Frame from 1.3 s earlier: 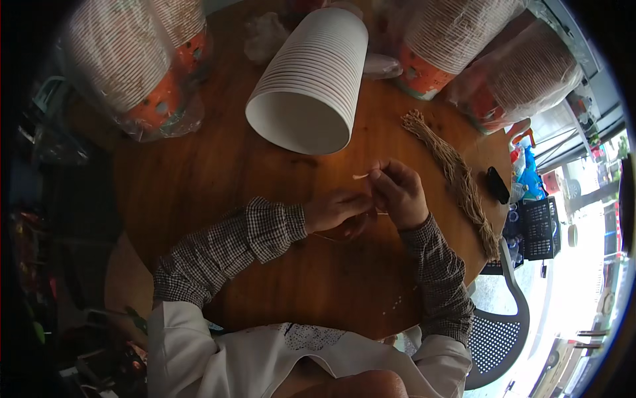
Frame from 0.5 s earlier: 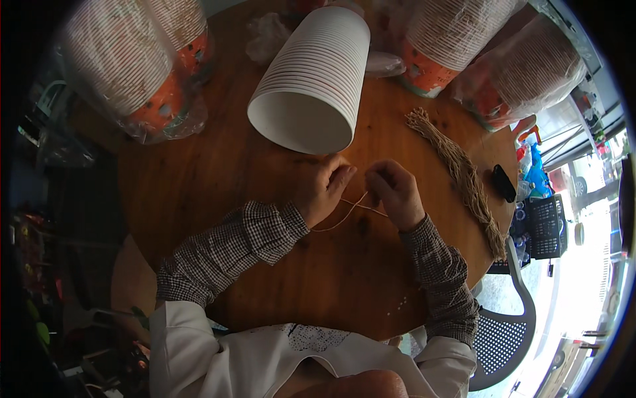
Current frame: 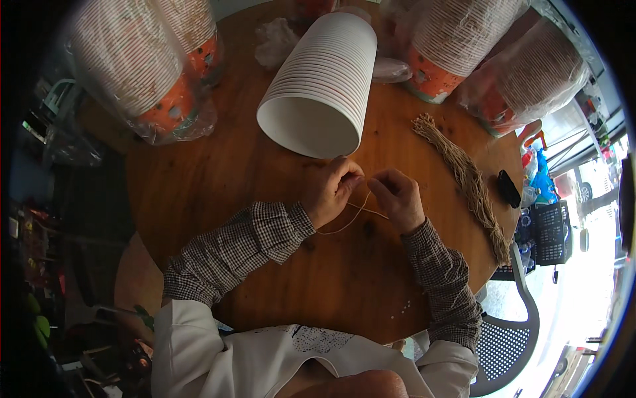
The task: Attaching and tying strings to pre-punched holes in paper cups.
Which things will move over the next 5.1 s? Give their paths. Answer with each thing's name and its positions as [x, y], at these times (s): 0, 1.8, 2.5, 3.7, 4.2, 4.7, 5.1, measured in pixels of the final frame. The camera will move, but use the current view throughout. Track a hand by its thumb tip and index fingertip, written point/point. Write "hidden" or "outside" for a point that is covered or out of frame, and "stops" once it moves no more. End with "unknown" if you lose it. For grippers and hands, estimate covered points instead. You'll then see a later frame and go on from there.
orange Halloween paper cup: [308, 125] [315, 116] [343, 131] [341, 142] [337, 149] [349, 148] [346, 142]
piece of twine string: [360, 209] [368, 188] [377, 178] [371, 187] [375, 187] [378, 195] [368, 196]
left hand: [363, 177]/[359, 173] [359, 144]/[356, 135] [364, 192]/[360, 182] [289, 119]/[309, 112] [331, 210]/[329, 190] [340, 159]/[343, 159] [341, 187]/[340, 182]
right hand: [372, 183]/[375, 184] [379, 147]/[376, 146] [399, 137]/[398, 138] [391, 190]/[386, 191] [398, 183]/[393, 182] [397, 193]/[393, 194] [388, 197]/[385, 198]

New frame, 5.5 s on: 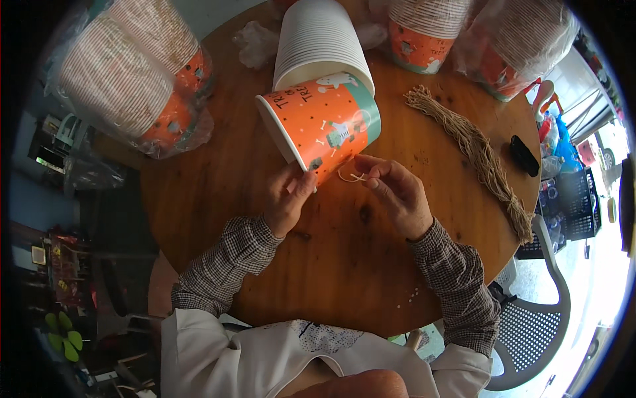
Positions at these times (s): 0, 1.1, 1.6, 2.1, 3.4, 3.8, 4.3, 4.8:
orange Halloween paper cup: [319, 126] [337, 133] [337, 133] [321, 136] [303, 127] stops
left hand: [316, 176]/[323, 171] [325, 181]/[331, 179] [335, 190]/[338, 189] [330, 188]/[333, 181] [342, 194]/[347, 186] [337, 190]/[334, 186] [345, 194]/[342, 189] [336, 184]/[333, 180]
right hand: [372, 179]/[371, 179] [356, 195]/[358, 190] [355, 195]/[359, 189] [351, 194]/[353, 187] [361, 206]/[356, 194] [367, 195]/[368, 182] [358, 203]/[360, 191] [377, 194]/[378, 186]

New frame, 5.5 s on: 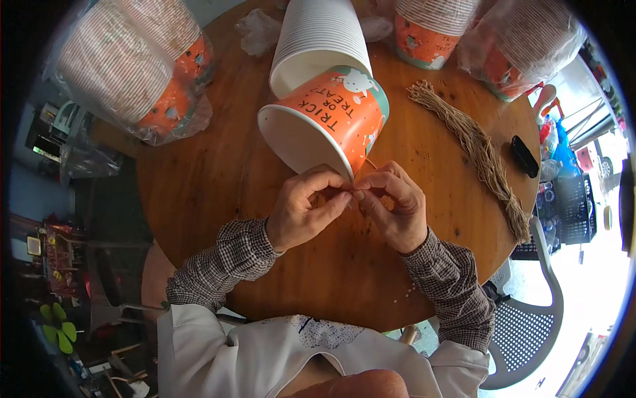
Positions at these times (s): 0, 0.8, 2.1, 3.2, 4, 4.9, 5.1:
orange Halloween paper cup: [325, 123] [316, 120] [320, 122] [317, 120] [318, 116] [323, 125] [324, 180]
piece of twine string: [368, 165] [357, 166] [362, 168] [358, 179] [374, 169] [407, 181] [422, 160]
left hand: [347, 194]/[348, 189] [344, 190]/[346, 182] [342, 188]/[350, 189] [336, 185]/[331, 183] [352, 198]/[360, 183] [334, 176]/[354, 163] [342, 134]/[361, 119]
right hand: [360, 195]/[360, 186] [358, 201]/[362, 194] [359, 198]/[363, 191] [378, 173]/[377, 175] [366, 198]/[371, 188] [462, 177]/[467, 171] [487, 147]/[493, 134]

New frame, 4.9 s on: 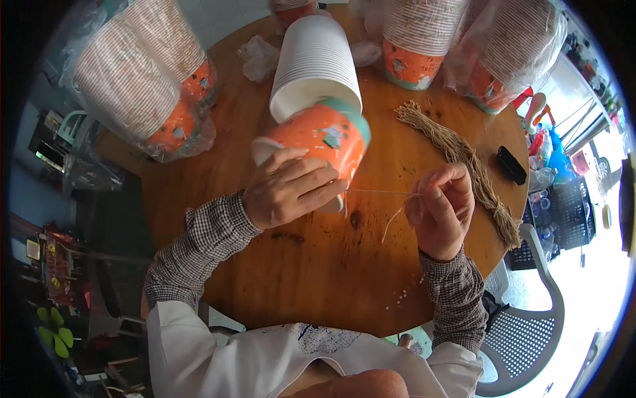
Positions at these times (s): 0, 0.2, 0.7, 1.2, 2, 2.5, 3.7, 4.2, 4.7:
orange Halloween paper cup: [316, 147] [316, 194] [372, 224] [368, 229] [318, 189] stops
piece of twine string: [388, 193] [396, 172] [393, 148] [399, 128] [406, 149] [333, 169] [313, 164] [307, 178] [311, 177]
left hand: [325, 191]/[342, 179] [330, 154]/[346, 140] [373, 165]/[375, 153] [380, 166]/[374, 163] [347, 156]/[360, 140] [320, 183]/[326, 182] [308, 170]/[301, 163] [304, 171]/[297, 169] [328, 241]/[328, 213]
right hand: [436, 185]/[440, 180] [449, 155]/[454, 144] [414, 93]/[412, 87] [426, 79]/[425, 73] [451, 100]/[428, 87] [412, 102]/[396, 92] [330, 171]/[332, 166] [324, 170]/[329, 169] [347, 152]/[350, 151]

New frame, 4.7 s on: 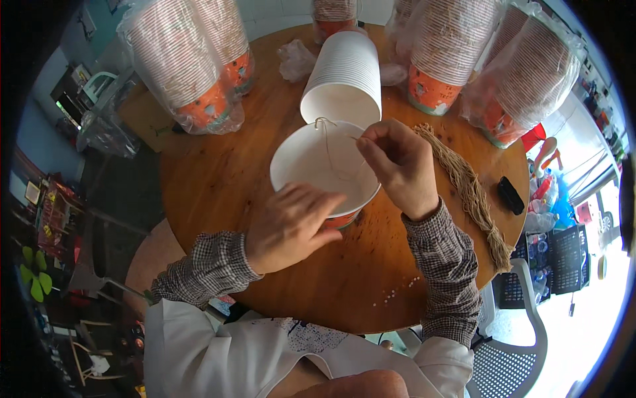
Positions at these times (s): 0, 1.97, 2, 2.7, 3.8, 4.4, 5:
orange Halloween paper cup: [326, 173] [319, 159] [320, 157] [340, 168] [347, 146] [352, 137] [352, 138]
piece of twine string: [331, 159] [333, 139] [340, 139] [359, 164] [343, 138] [354, 130] [354, 128]
left hand: [334, 221]/[340, 193] [310, 192]/[313, 183] [313, 195]/[315, 187] [330, 188]/[330, 185] [333, 152]/[333, 149] [339, 140]/[344, 140] [332, 139]/[338, 145]
right hand: [365, 144]/[367, 144] [362, 185]/[361, 173] [363, 182]/[363, 171] [347, 195]/[350, 184] [351, 141]/[352, 137] [359, 137]/[359, 128] [366, 121]/[370, 116]

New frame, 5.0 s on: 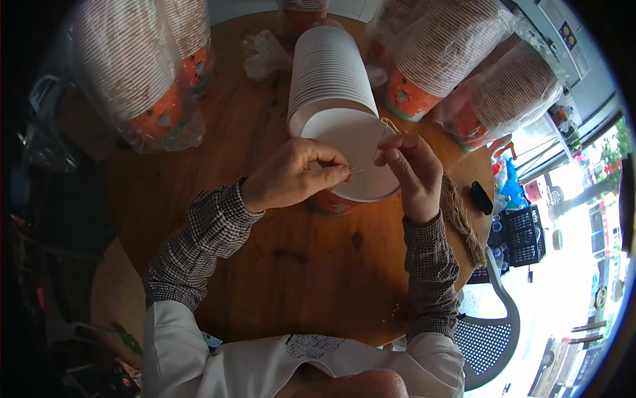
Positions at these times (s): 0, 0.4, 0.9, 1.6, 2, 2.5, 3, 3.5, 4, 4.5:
orange Halloween paper cup: [351, 159] [349, 157] [339, 156] [337, 157] [335, 156] [338, 158] [341, 166] stops
piece of twine string: [370, 159] [363, 162] [359, 159] [357, 159] [366, 150] [355, 161] [369, 154] [363, 151] stops
left hand: [347, 172]/[349, 176] [348, 173]/[348, 177] [336, 169]/[333, 167] [348, 168]/[352, 157] [362, 191]/[358, 175] [342, 157]/[348, 151] [358, 177]/[362, 164] [350, 159]/[352, 154] [346, 162]/[347, 150] [346, 168]/[351, 157]
right hand: [386, 153]/[386, 145] [365, 178]/[369, 165] [379, 163]/[382, 159] [367, 182]/[369, 178] [362, 180]/[364, 172] [378, 170]/[379, 162] [375, 170]/[375, 161] [357, 174]/[357, 162] [357, 175]/[362, 167] [359, 177]/[362, 168]

